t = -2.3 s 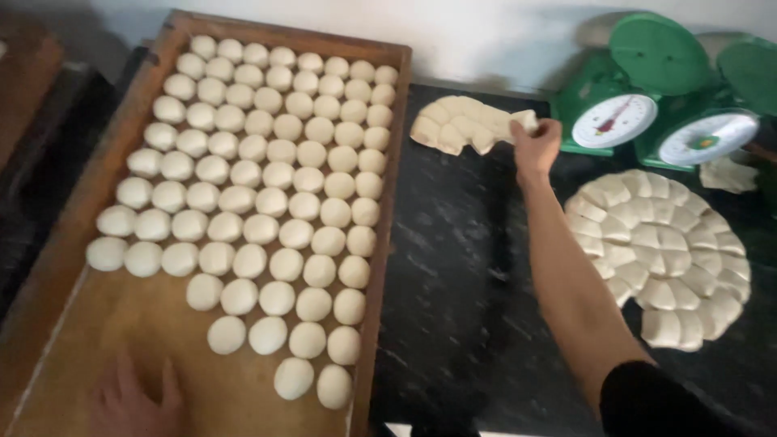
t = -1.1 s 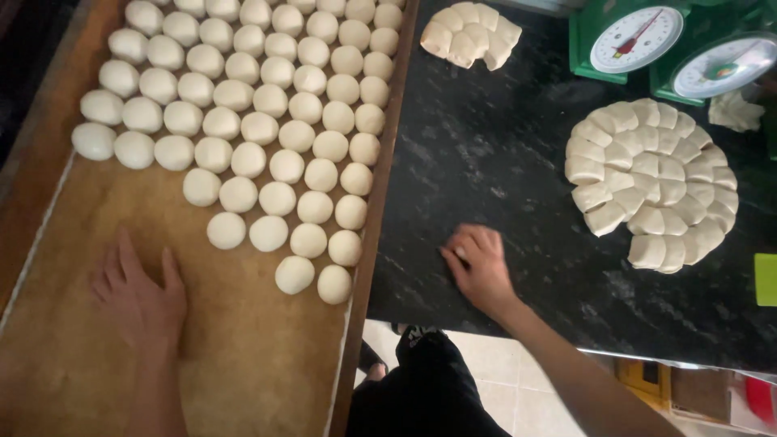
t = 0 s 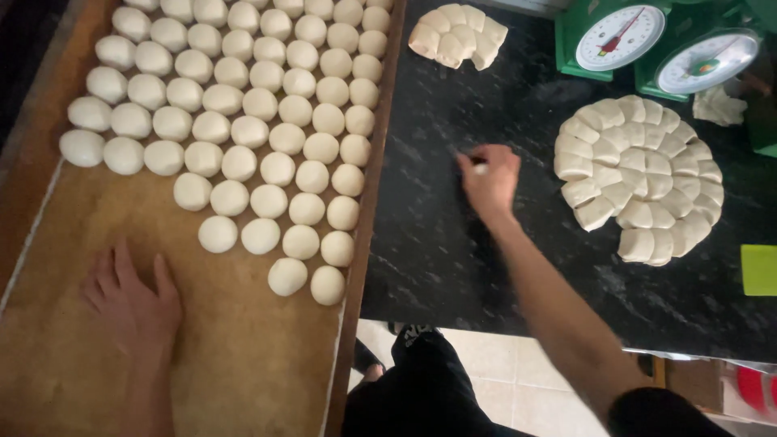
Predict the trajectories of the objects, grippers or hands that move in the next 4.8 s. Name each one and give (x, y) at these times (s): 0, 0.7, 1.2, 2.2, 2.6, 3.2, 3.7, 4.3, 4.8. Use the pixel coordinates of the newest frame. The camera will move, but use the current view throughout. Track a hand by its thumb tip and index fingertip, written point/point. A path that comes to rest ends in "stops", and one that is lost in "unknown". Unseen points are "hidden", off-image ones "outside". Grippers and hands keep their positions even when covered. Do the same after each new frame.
small scored dough slab: (458, 35) (458, 35) (458, 35) (457, 41) (469, 37) (466, 190) (459, 199) stops
dough ball: (482, 168) (486, 197) (144, 183) (152, 194) stops
dough ball: hidden hidden hidden hidden hidden (516, 166) (533, 257) (516, 242) (510, 282)
left hand: (156, 258)/(120, 242) (160, 255)/(111, 238) (164, 254)/(109, 231) (450, 44)/(431, 23) (460, 32)/(449, 14) (505, 226)/(502, 185) (452, 220)/(446, 178) (201, 264)/(174, 248) (212, 283)/(192, 264)
right hand: (461, 156)/(471, 156) (472, 211)/(494, 180) (158, 197)/(113, 164) (470, 39)/(495, 30) (497, 28)/(526, 17) (505, 170)/(507, 146) (529, 248)/(539, 250) (499, 226)/(510, 231) (491, 274)/(499, 273)

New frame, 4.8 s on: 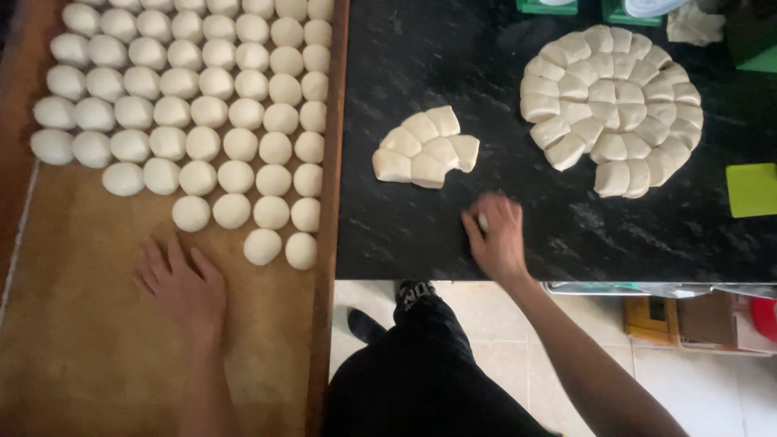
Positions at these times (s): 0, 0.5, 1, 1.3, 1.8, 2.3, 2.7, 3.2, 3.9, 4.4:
dough ball: (486, 222) (503, 219) (528, 172) (522, 194) (94, 173) (86, 182) stops
dough ball: hidden hidden hidden hidden hidden hidden (459, 150) (568, 202) (510, 178) (492, 186)
left hand: (193, 253)/(171, 237) (195, 250)/(171, 232) (185, 256)/(161, 242) (151, 269)/(116, 259) (146, 260)/(114, 250) (156, 255)/(136, 246) (147, 261)/(119, 250) stops
right hand: (466, 216)/(473, 215) (485, 215)/(493, 212) (515, 161)/(521, 161) (505, 204)/(528, 179) (96, 191)/(65, 158) (300, 110)/(299, 83) (448, 149)/(466, 150) (564, 193)/(600, 164) (487, 161)/(507, 163) (466, 173)/(481, 173)

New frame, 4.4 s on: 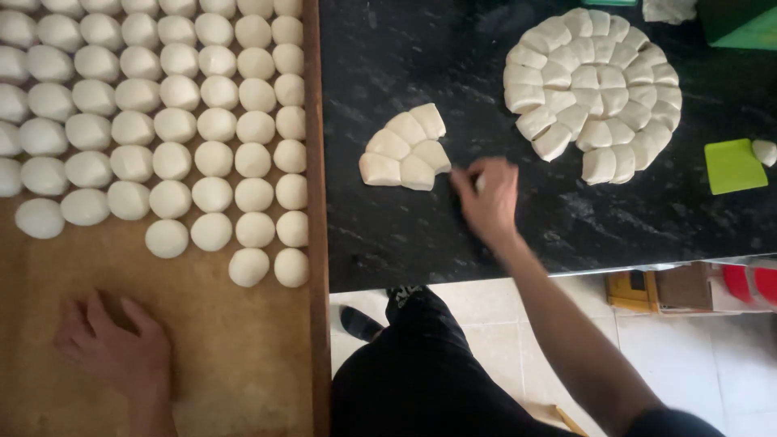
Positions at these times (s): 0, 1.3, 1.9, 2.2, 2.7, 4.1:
dough ball: (482, 185) (510, 189) (1, 209) outside stops
dough ball: hidden hidden hidden hidden (434, 120) (485, 236)
left hand: (125, 303)/(92, 295) (124, 301)/(99, 295) (138, 291)/(99, 284) (143, 288)/(107, 281) (129, 295)/(100, 286) (121, 300)/(91, 294)
right hand: (455, 174)/(471, 173) (493, 197)/(519, 172) (15, 229)/outside (4, 201)/outside (427, 112)/(452, 136) (467, 234)/(471, 231)

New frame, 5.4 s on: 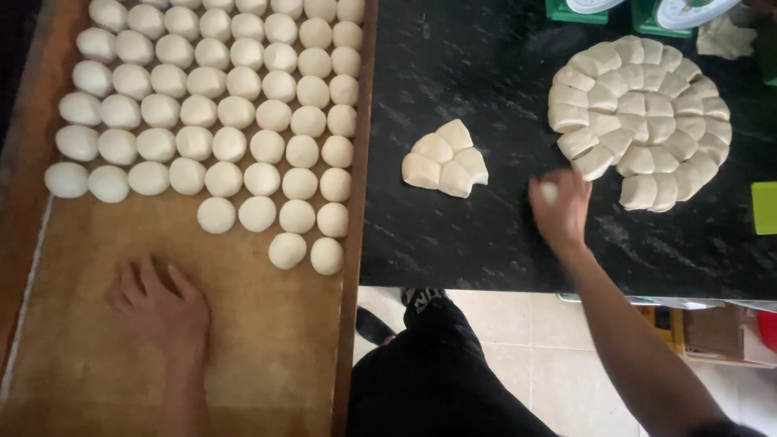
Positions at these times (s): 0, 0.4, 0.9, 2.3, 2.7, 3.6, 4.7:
dough ball: (550, 192) (553, 179) (462, 158) (178, 213) stops
dough ball: hidden hidden hidden (504, 78) (535, 178) (532, 187) (534, 210)
left hand: (167, 267)/(143, 256) (170, 268)/(147, 258) (173, 263)/(147, 252) (454, 206)/(469, 172) (420, 190)/(416, 155) (177, 282)/(141, 264) (185, 272)/(158, 257)
right hand: (533, 181)/(545, 183) (541, 170)/(547, 168) (450, 173)/(457, 139) (502, 78)/(540, 51) (514, 163)/(534, 163) (514, 172)/(528, 172) (517, 204)/(533, 196)

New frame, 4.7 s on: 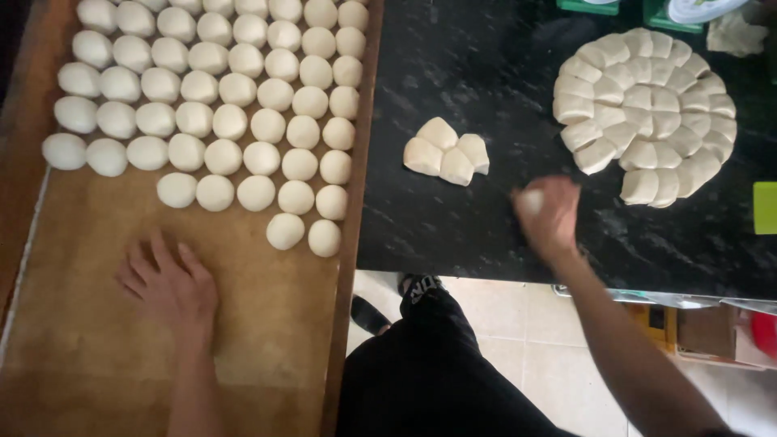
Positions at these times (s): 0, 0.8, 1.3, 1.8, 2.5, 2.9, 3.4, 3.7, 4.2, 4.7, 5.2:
dough ball: (533, 202) (517, 188) (316, 266) (316, 277) stops
dough ball: hidden hidden hidden (468, 154) (534, 194) (541, 207) (538, 182) (521, 219) (539, 171) (523, 159) (327, 294)
left hand: (179, 247)/(153, 231) (176, 244)/(123, 228) (175, 243)/(126, 227) (419, 193)/(414, 162) (453, 214)/(465, 176) (265, 214)/(256, 189) (200, 259)/(174, 246) (205, 255)/(179, 243) (205, 254)/(179, 241) (198, 255)/(162, 238) (199, 254)/(151, 236)
right hand: (516, 194)/(532, 187) (499, 203)/(514, 175) (312, 290)/(301, 266) (462, 157)/(474, 155) (536, 174)/(540, 177) (523, 200)/(542, 192) (514, 175)/(526, 175) (501, 209)/(513, 206) (512, 164)/(527, 164) (504, 153)/(521, 151) (333, 317)/(313, 282)

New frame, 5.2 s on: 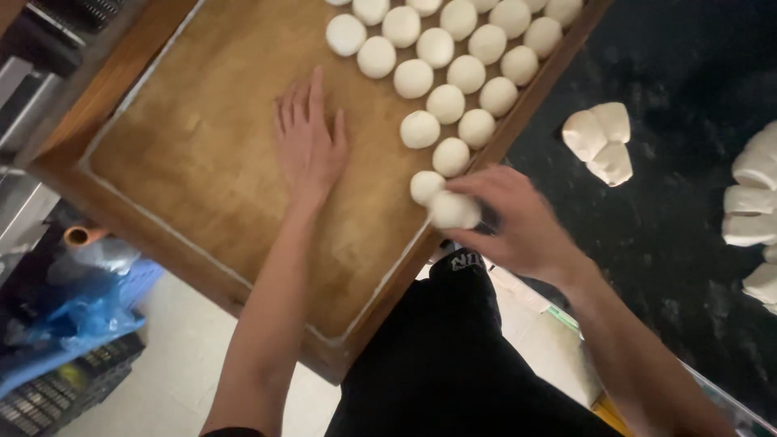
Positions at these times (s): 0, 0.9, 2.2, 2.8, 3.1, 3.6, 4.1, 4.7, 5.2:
dough ball: (453, 210) (407, 224) stops
dough ball: hidden (590, 170) (646, 243) (630, 193) (669, 195) (648, 202) (427, 172) (408, 171) (393, 170)
dough piece: hidden hidden hidden hidden hidden hidden hidden (602, 124) (718, 194)
left hand: (341, 113)/(316, 70) (549, 175)/(600, 143) (298, 122)/(293, 103) (298, 119)/(294, 97) (298, 120)/(295, 100) (296, 119)/(288, 100) (296, 120)/(286, 95) (483, 146)/(493, 129) (570, 194)/(596, 156)
right hand: (451, 234)/(451, 192) (573, 178)/(597, 172) (630, 226)/(641, 229) (622, 177)/(633, 182) (656, 177)/(665, 185) (643, 182)/(660, 186) (423, 192)/(423, 148) (597, 125)/(613, 124) (720, 180)/(743, 177)

